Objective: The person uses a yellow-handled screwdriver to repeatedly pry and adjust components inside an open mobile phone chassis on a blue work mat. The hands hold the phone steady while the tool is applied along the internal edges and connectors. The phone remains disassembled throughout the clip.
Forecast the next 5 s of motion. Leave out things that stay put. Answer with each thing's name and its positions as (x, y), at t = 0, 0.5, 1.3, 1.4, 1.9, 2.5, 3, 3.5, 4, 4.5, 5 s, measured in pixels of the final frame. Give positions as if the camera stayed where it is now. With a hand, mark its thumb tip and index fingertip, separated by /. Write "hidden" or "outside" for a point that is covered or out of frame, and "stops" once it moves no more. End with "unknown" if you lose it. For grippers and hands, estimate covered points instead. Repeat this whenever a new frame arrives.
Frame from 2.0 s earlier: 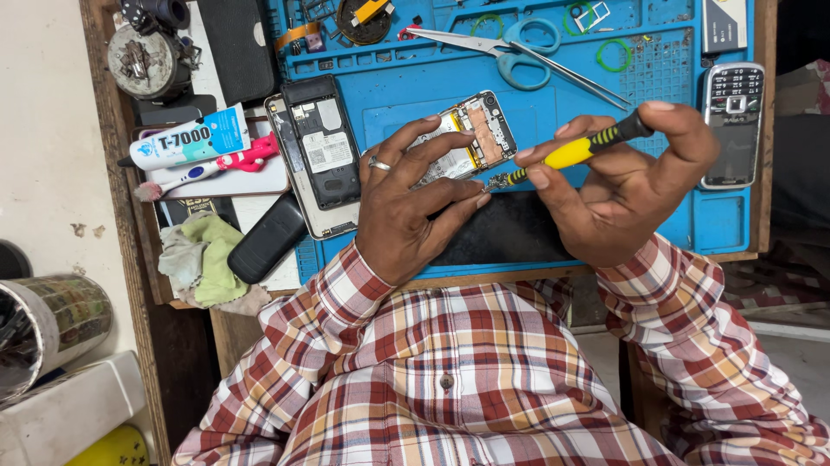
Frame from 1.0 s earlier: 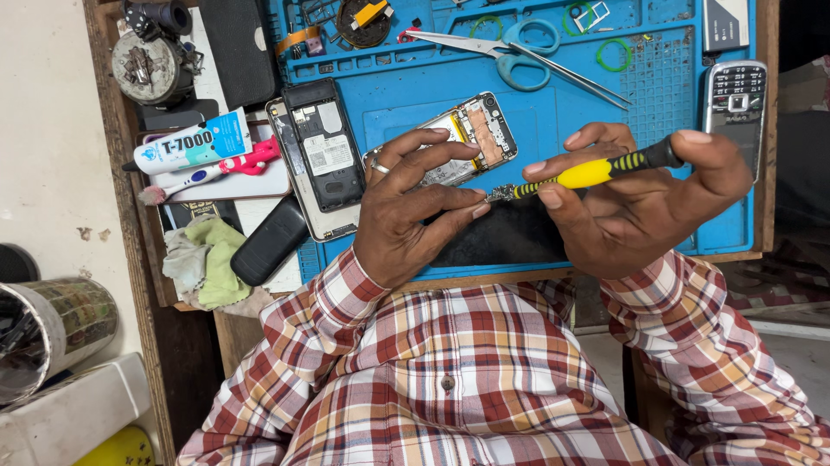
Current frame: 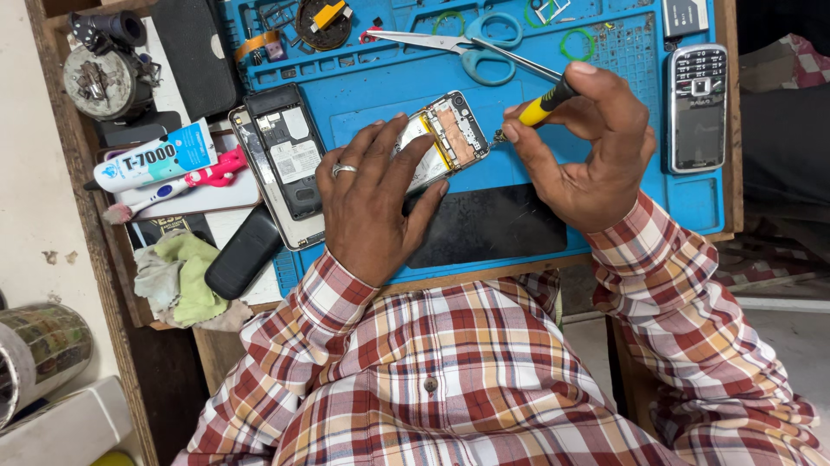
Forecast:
yellow and black screwdriver: (536, 113) (534, 112) (521, 112) (519, 113) (517, 114) (515, 102) (510, 111) (513, 107) (508, 116) (513, 119) (518, 115)
right hand: (515, 119)/(577, 66) (514, 120)/(571, 70) (505, 137)/(543, 71) (500, 133)/(541, 71) (498, 137)/(547, 64) (498, 141)/(538, 54) (494, 135)/(530, 62) (493, 141)/(530, 63) (488, 141)/(530, 71) (496, 135)/(534, 76) (500, 142)/(543, 69)

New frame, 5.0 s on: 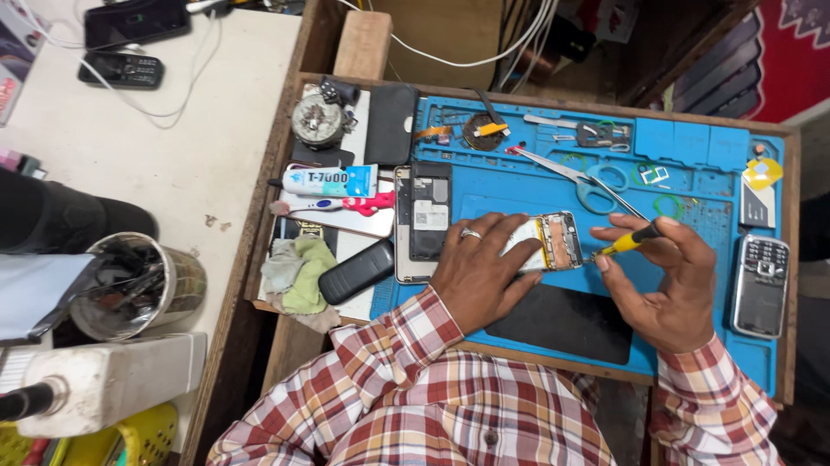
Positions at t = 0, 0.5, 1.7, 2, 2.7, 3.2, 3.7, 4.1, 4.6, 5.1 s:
yellow and black screwdriver: (625, 243) (628, 242) (626, 251) (618, 255) (615, 258) (634, 251) (637, 255) (629, 260) (624, 271) (650, 268)
open phone chassis with silver battery and copper shield: (534, 243) (534, 248) (531, 259) (531, 261) (530, 261) (530, 260) (533, 255) stops
left hand: (536, 278)/(533, 244) (536, 281)/(533, 247) (530, 292)/(529, 238) (532, 291)/(530, 234) (530, 292)/(530, 237) (530, 292)/(526, 253) (555, 294)/(557, 279) (552, 294)/(552, 286) (556, 296)/(550, 287) (550, 292)/(544, 284)
right hand: (600, 259)/(658, 218) (598, 254)/(665, 215) (592, 270)/(659, 223) (588, 268)/(653, 226) (585, 269)/(648, 234) (600, 258)/(684, 219) (593, 272)/(689, 226) (587, 276)/(680, 233) (580, 283)/(668, 246) (602, 275)/(658, 241)

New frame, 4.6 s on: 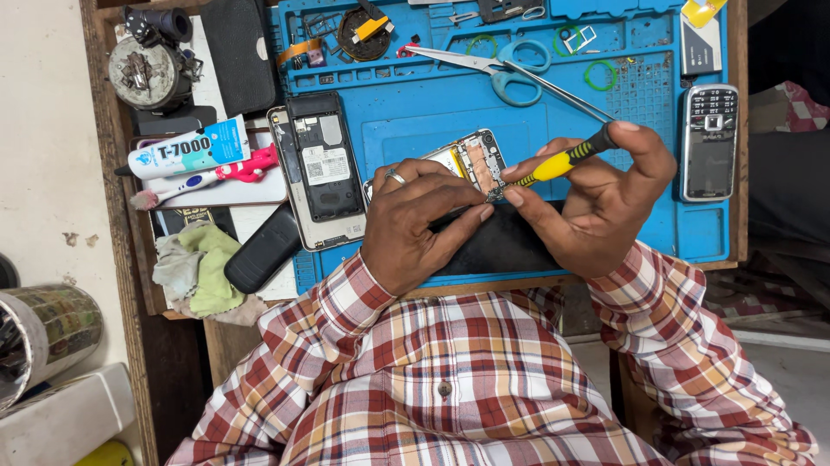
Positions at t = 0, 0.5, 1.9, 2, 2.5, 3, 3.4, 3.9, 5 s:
yellow and black screwdriver: (555, 166) (585, 153) (592, 143) (594, 130) (556, 146) (573, 129) (561, 134) (560, 144) (530, 169)
left hand: (488, 214)/(479, 205) (481, 211)/(473, 204) (481, 209)/(469, 188) (477, 212)/(462, 175) (478, 213)/(462, 160) (479, 214)/(466, 168) (489, 223)/(484, 201) (485, 222)/(479, 211) (478, 215)/(474, 184)
right hand: (514, 190)/(596, 125) (536, 174)/(589, 119) (557, 148)/(662, 99) (566, 144)/(658, 97) (534, 158)/(596, 112) (550, 144)/(636, 79) (538, 156)/(616, 74) (532, 166)/(616, 94) (515, 189)/(553, 125)

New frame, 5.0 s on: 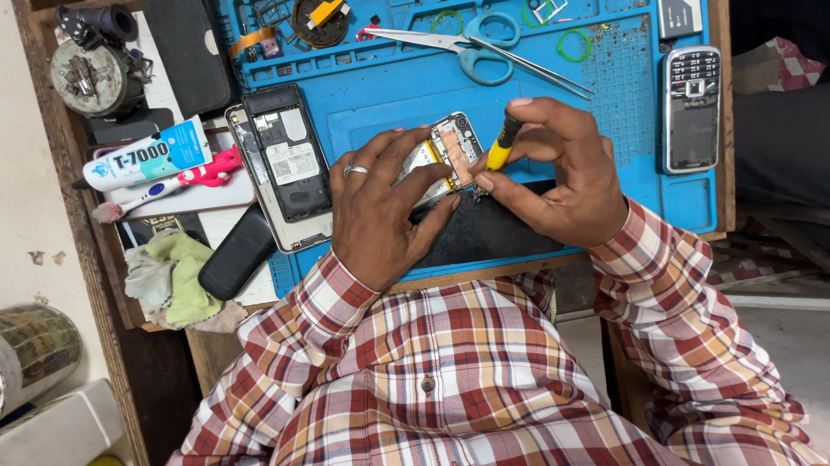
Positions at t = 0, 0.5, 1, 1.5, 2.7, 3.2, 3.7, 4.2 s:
yellow and black screwdriver: (499, 153) (510, 140) (522, 127) (526, 127) (523, 148) (504, 178) (553, 116) (497, 164)
left hand: (453, 203)/(446, 171) (462, 219)/(455, 191) (468, 220)/(456, 209) (466, 218)/(454, 210) (457, 212)/(447, 208) (454, 211)/(445, 209) (456, 205)/(433, 200) (411, 171)/(415, 152)
right hand: (487, 175)/(517, 104) (494, 162)/(537, 88) (501, 153)/(567, 64) (502, 153)/(574, 63) (497, 170)/(553, 101) (481, 197)/(537, 143) (517, 133)/(600, 80) (479, 182)/(532, 121)

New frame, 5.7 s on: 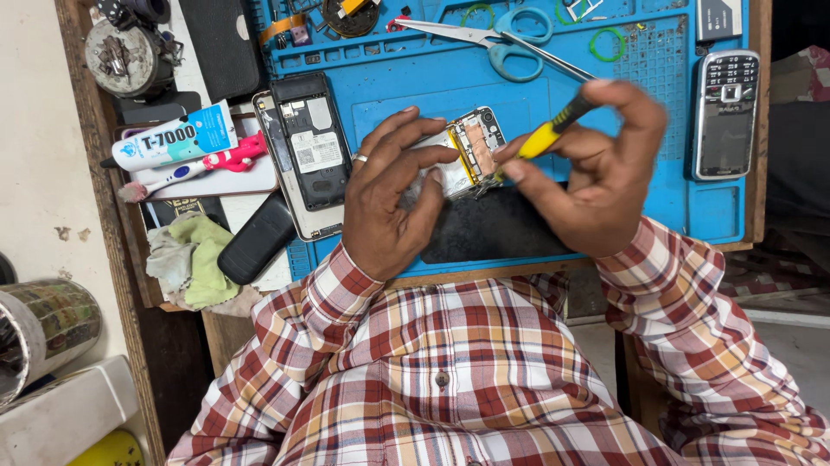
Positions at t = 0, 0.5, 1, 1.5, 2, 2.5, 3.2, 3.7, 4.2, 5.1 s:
yellow and black screwdriver: (539, 140) (571, 128) (566, 141) (557, 153) (547, 169) (541, 175) (603, 110) (529, 161) (514, 169) (567, 142)
left hand: (432, 174)/(452, 154) (485, 221)/(473, 207) (478, 209)/(469, 207) (476, 210)/(468, 210) (474, 210)/(463, 212) (474, 208)/(460, 212) (475, 205)/(455, 186) (444, 177)/(452, 163) (441, 172)/(454, 152) (482, 215)/(476, 208)
right hand: (518, 161)/(594, 88) (538, 152)/(636, 80) (532, 158)/(544, 149) (522, 168)/(549, 163) (514, 183)/(597, 137) (511, 189)/(587, 145) (563, 124)/(678, 67) (508, 182)/(566, 116) (500, 188)/(545, 124) (536, 162)/(567, 113)

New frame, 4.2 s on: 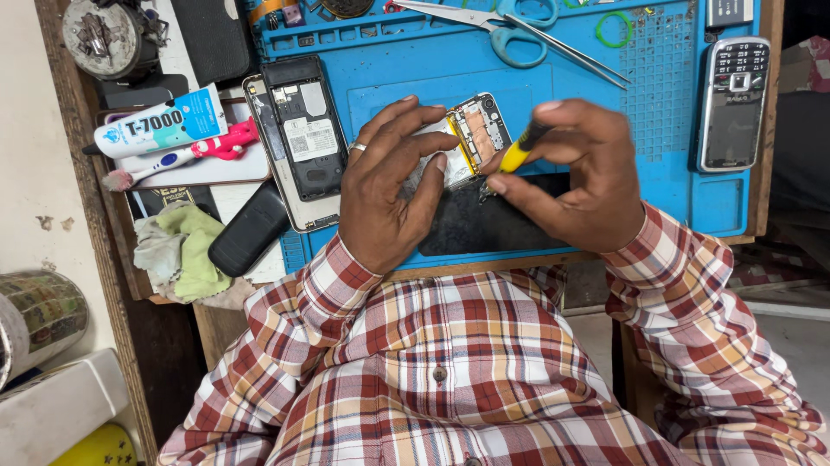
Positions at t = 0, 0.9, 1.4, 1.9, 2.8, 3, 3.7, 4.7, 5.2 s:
yellow and black screwdriver: (515, 155) (570, 128) (568, 133) (551, 155) (543, 161) (569, 146) (575, 146) (581, 98) (571, 107)
left hand: (439, 159)/(452, 138) (481, 204)/(475, 197) (478, 203)/(474, 198) (477, 199)/(468, 199) (478, 201)/(469, 198) (479, 204)/(475, 195) (481, 212)/(478, 200) (472, 188)/(462, 149) (472, 189)/(462, 151)
right hand: (500, 176)/(549, 107) (537, 148)/(571, 97) (534, 151)/(560, 120) (516, 170)/(600, 112) (513, 177)/(593, 126) (531, 156)/(566, 139) (534, 158)/(562, 149) (552, 109)/(650, 55) (546, 118)/(631, 63)

